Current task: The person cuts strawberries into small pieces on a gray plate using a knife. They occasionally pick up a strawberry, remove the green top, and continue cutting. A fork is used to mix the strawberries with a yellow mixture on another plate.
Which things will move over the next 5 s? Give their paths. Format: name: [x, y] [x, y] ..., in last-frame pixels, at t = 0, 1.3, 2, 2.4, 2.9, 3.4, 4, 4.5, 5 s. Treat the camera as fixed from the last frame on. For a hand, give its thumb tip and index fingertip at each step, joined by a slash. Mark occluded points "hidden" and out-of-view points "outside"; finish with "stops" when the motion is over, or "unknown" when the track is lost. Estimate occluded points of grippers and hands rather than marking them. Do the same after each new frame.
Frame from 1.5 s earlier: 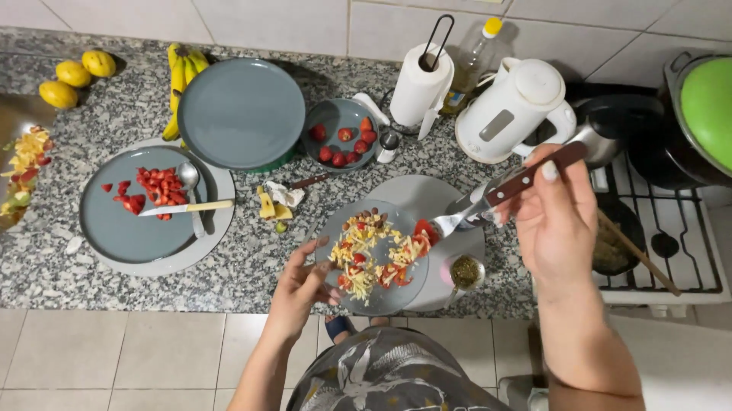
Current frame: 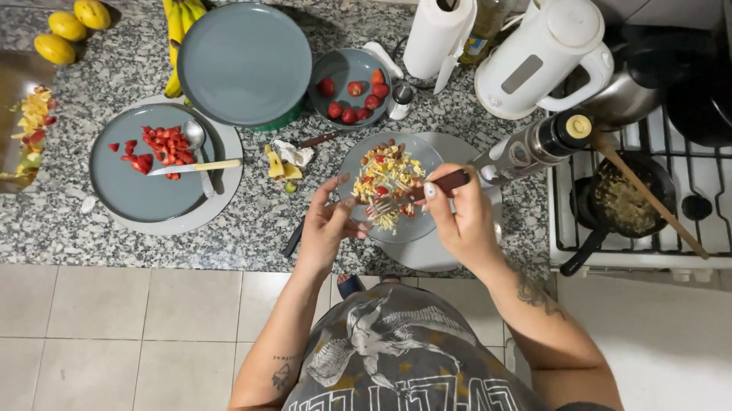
fork with brown wooden handle: [421, 192] [451, 195] [466, 179] [473, 175] [457, 181] [450, 170] [491, 161] [660, 230] [723, 222]
small gray plate with yellow mixture: [391, 187] [389, 185] [391, 190] [391, 190] [389, 187] [388, 185] [399, 203] [419, 218] [405, 197]
left hand: [349, 202]/[345, 179] [350, 214]/[341, 185] [354, 220]/[341, 187] [352, 219]/[340, 187] [354, 218]/[340, 187] [355, 218]/[340, 186] [353, 231]/[342, 195] [375, 229]/[368, 198] [378, 216]/[367, 194]
right hand: [432, 186]/[433, 181] [482, 191]/[477, 189] [480, 173]/[486, 173] [500, 168]/[497, 166] [474, 175]/[477, 172] [463, 163]/[467, 162] [529, 141]/[527, 139] outside/[713, 149] outside

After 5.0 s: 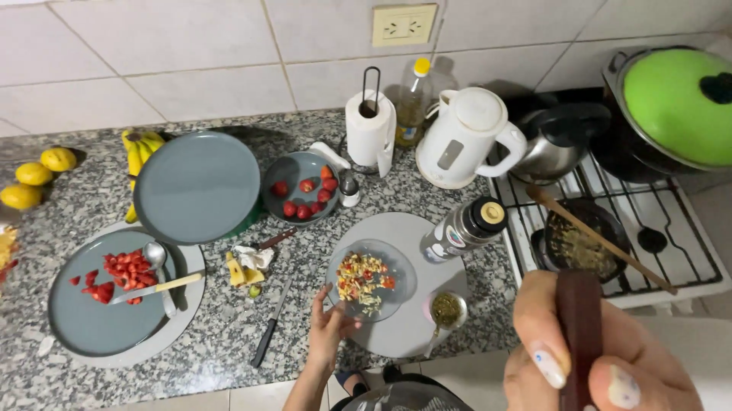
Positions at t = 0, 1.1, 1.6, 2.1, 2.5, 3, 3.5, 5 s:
fork with brown wooden handle: [579, 354] [386, 238] stops
knife with pale yellow handle: [157, 288] [157, 288] [157, 288] [157, 288] [157, 288] [157, 288] [157, 288] [172, 314]
red strawberry: [289, 210] [289, 210] [289, 210] [289, 210] [289, 210] [282, 201] [170, 307] [143, 337]
left hand: [342, 309]/[330, 287] [260, 388]/[248, 376] outside outside outside/[121, 400] [141, 354]/[145, 340] [169, 316]/[178, 290] [140, 348]/[139, 322]
right hand: [599, 368]/[558, 366] [364, 226]/[386, 234] unknown

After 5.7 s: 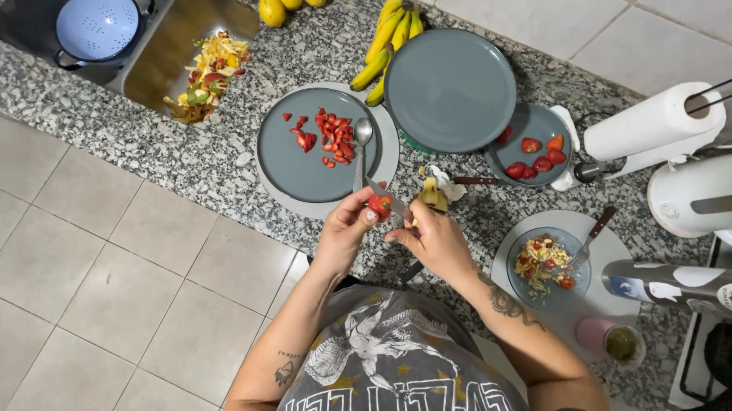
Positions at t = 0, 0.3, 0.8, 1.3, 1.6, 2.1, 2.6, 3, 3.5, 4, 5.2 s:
knife with pale yellow handle: [403, 210] [399, 211] [395, 210] [382, 219] [415, 231] [421, 225] [371, 203] [339, 193] [337, 195] [333, 195] [329, 189]
red strawberry: [380, 205] [384, 206] [388, 203] [371, 208] [366, 209] [352, 203] [315, 182] [310, 187] [311, 183] [310, 184] [304, 177]
left hand: [380, 212]/[380, 187] [386, 212]/[385, 186] [385, 209]/[384, 185] [373, 213]/[370, 190] [363, 216]/[364, 192] [341, 204]/[358, 190] [320, 193]/[305, 163] [315, 194]/[294, 168] [317, 191]/[292, 161] [312, 195]/[313, 176] [305, 185]/[296, 174]
right hand: [385, 232]/[409, 225] [385, 232]/[407, 226] [382, 232]/[405, 226] [388, 215]/[392, 244] [408, 205]/[408, 234] [431, 202]/[408, 224] [378, 214]/[371, 199] [344, 207]/[330, 197] [341, 207]/[331, 198] [341, 208]/[330, 198] [331, 205]/[320, 189]

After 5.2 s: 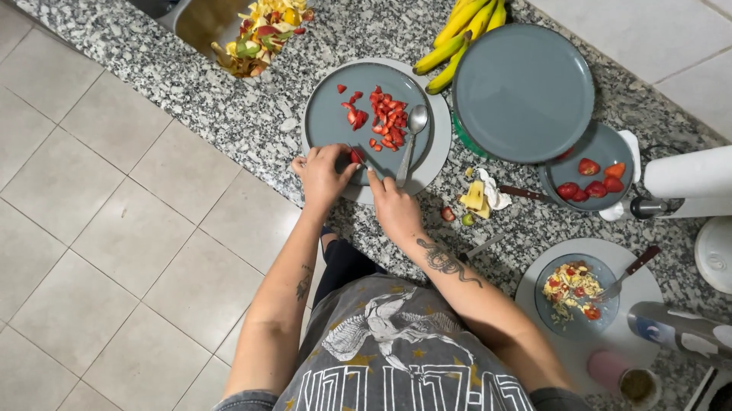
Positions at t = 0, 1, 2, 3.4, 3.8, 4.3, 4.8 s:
knife with pale yellow handle: [376, 172] [365, 170] [407, 192] [399, 177] [384, 164] [373, 157] [383, 171]
left hand: [355, 165]/[348, 151] [352, 166]/[345, 151] [340, 161]/[346, 147] [362, 160]/[365, 141] [357, 155]/[357, 141] stops
right hand: [380, 191]/[372, 173] [376, 186]/[366, 170] [416, 211]/[408, 197] [407, 199]/[400, 182] [386, 185]/[382, 166] [377, 180]/[373, 162] [387, 196]/[382, 179]

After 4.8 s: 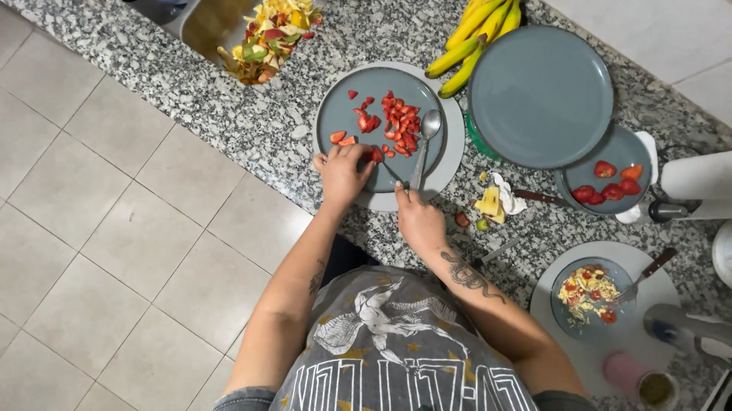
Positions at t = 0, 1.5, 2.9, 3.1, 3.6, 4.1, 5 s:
knife with pale yellow handle: [399, 182] [376, 163] [390, 181] [380, 172] [373, 164] [389, 179] [395, 182]
red strawberry: [375, 156] [370, 153] [364, 152] [364, 152] [364, 152] [345, 145] [359, 154]
left hand: [372, 165]/[369, 153] [366, 162]/[362, 151] [363, 160]/[358, 150] [362, 160]/[357, 151] [362, 160]/[358, 152] [327, 139]/[325, 130] [357, 160]/[355, 153]
right hand: [404, 206]/[398, 189] [383, 185]/[377, 168] [397, 205]/[390, 187] [389, 194]/[383, 175] [383, 190]/[376, 171] [396, 201]/[390, 183] [400, 202]/[394, 184]

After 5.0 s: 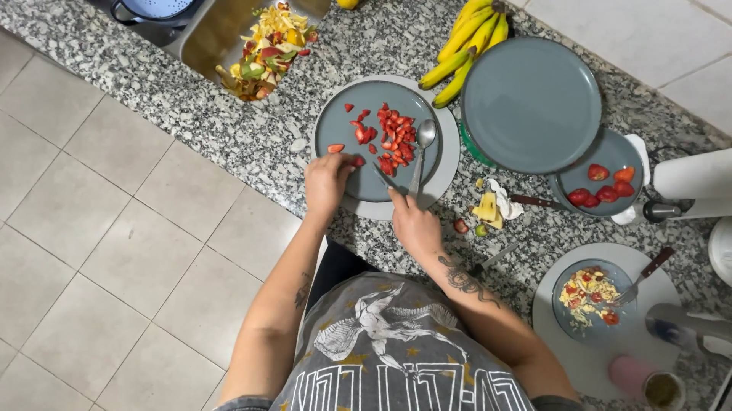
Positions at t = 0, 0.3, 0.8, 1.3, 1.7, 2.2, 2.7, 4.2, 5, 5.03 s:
knife with pale yellow handle: [393, 188] [381, 180] [368, 170] [372, 175] [375, 182] [369, 175] [372, 178] [369, 179] [387, 177] [388, 178]
red strawberry: [357, 162] [359, 163] [357, 166] [356, 166] [358, 165] [357, 163] [353, 161] [342, 160] [369, 157] [370, 156]
left hand: [355, 169]/[353, 161] [358, 169]/[355, 161] [357, 168]/[354, 161] [357, 168]/[353, 160] [355, 170]/[352, 162] [353, 169]/[351, 162] [352, 167]/[349, 162] [343, 168]/[342, 161] [364, 165]/[370, 156] [360, 162]/[367, 152]
right hand: [399, 209]/[392, 191] [387, 202]/[380, 182] [377, 195]/[370, 174] [379, 198]/[373, 178] [384, 205]/[376, 186] [378, 198]/[371, 178] [381, 200]/[373, 179] [376, 199]/[367, 179] [397, 194]/[387, 178] [399, 195]/[389, 179]

